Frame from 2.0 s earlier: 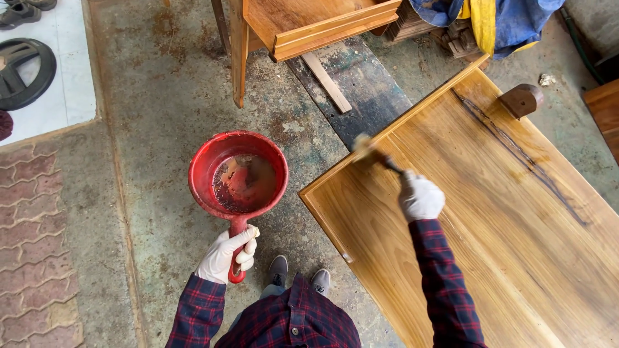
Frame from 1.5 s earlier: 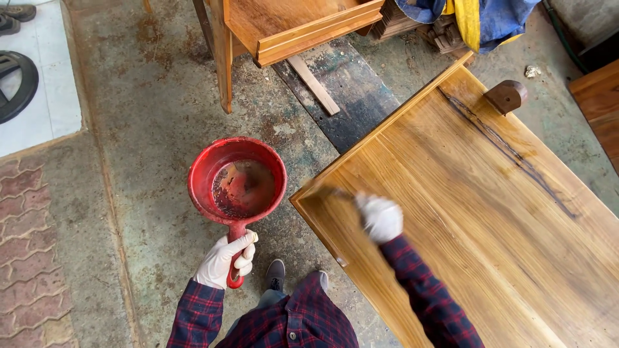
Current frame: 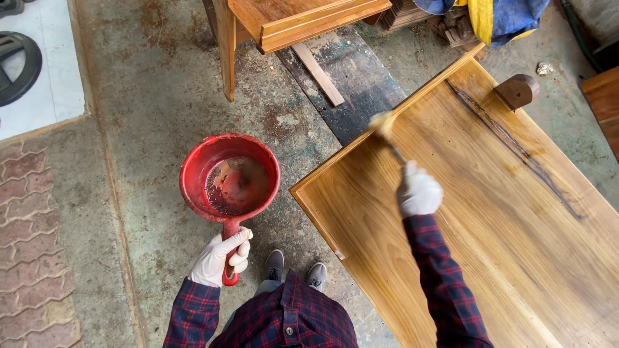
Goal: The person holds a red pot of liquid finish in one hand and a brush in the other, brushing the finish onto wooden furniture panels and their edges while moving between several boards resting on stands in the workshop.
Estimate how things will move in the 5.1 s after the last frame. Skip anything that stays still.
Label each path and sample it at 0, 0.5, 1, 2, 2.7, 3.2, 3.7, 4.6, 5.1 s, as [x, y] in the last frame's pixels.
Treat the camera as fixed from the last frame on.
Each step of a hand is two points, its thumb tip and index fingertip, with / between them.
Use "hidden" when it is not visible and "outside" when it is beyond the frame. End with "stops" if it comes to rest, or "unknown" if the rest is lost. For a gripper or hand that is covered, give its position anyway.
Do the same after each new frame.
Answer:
red plastic pot with handle: [230, 183] [233, 182] [225, 183] [219, 191] [220, 189] [231, 184] [223, 187] [218, 175] [210, 177]
paintbrush with black handle: [389, 140] [320, 195] [400, 140] [444, 111] [424, 117] [331, 174] [322, 174] [306, 171] [343, 246]
left hand: [243, 233]/[247, 235] [244, 232]/[249, 236] [238, 235]/[243, 238] [234, 240]/[239, 243] [233, 238]/[237, 241] [240, 236]/[244, 238] [234, 236]/[238, 240] [227, 230]/[231, 233] [223, 232]/[228, 236]
right hand: [409, 171]/[412, 168] [344, 204]/[344, 195] [419, 154]/[422, 159] [454, 129]/[458, 137] [430, 135]/[437, 145] [359, 171]/[361, 172] [346, 170]/[354, 182] [344, 180]/[340, 175] [383, 249]/[374, 238]

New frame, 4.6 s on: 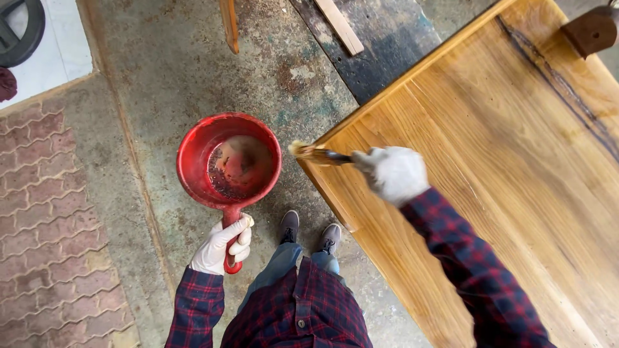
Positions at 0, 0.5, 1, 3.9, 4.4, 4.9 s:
red plastic pot with handle: [229, 165] [221, 167] [212, 178] hidden [264, 192] [269, 196]
paintbrush with black handle: [321, 156] [363, 232] [322, 186] [393, 148] [432, 138] [475, 130]
left hand: [244, 221]/[248, 223] [239, 223]/[245, 227] [237, 234]/[243, 235] unknown
right hand: [362, 163]/[358, 158] [407, 233]/[396, 222] [376, 184]/[359, 169] [433, 145]/[425, 141] [467, 153]/[464, 148] [485, 149]/[490, 161]

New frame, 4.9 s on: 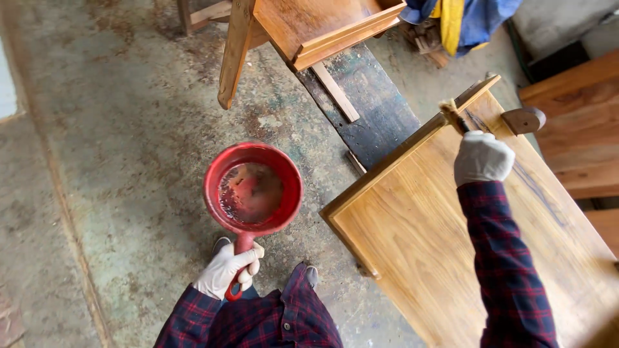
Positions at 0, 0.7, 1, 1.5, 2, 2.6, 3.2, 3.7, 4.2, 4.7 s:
red plastic pot with handle: [252, 193] [248, 178] [246, 175] [266, 174] [315, 192] [328, 195] [317, 184] [326, 165] [330, 172] [324, 164]
paintbrush with black handle: [456, 120] [358, 191] [450, 166] [461, 161] [444, 193] [356, 269] [368, 271] [464, 295] [392, 194] [462, 261]
left hand: [257, 250]/[258, 252] [227, 226]/[224, 228] [216, 221]/[212, 223] [234, 214]/[230, 217] [276, 221]/[271, 222] [288, 217]/[282, 219] [280, 207]/[276, 210] [300, 203]/[299, 207] [308, 209]/[305, 214] [298, 200]/[296, 205]
right hand: [466, 138]/[471, 150] [385, 199]/[383, 196] [474, 175]/[472, 191] [465, 175]/[467, 177] [447, 205]/[444, 215] [347, 303]/[353, 305] [363, 307]/[374, 296] [452, 323]/[462, 324] [404, 230]/[402, 226] [466, 287]/[467, 286]

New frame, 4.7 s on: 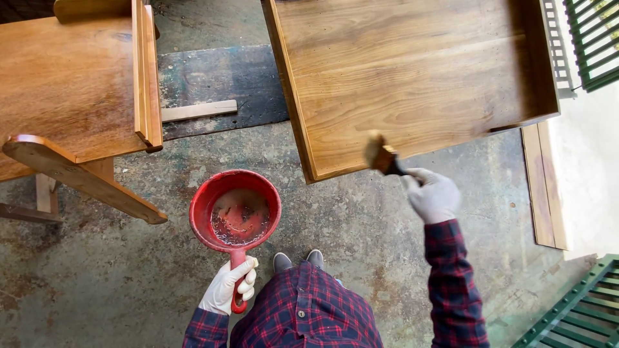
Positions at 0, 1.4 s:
red plastic pot with handle: [235, 215] [225, 207]
paintbrush with black handle: [387, 160] [409, 130]
right hand: [405, 177]/[406, 172] [452, 155]/[448, 143]

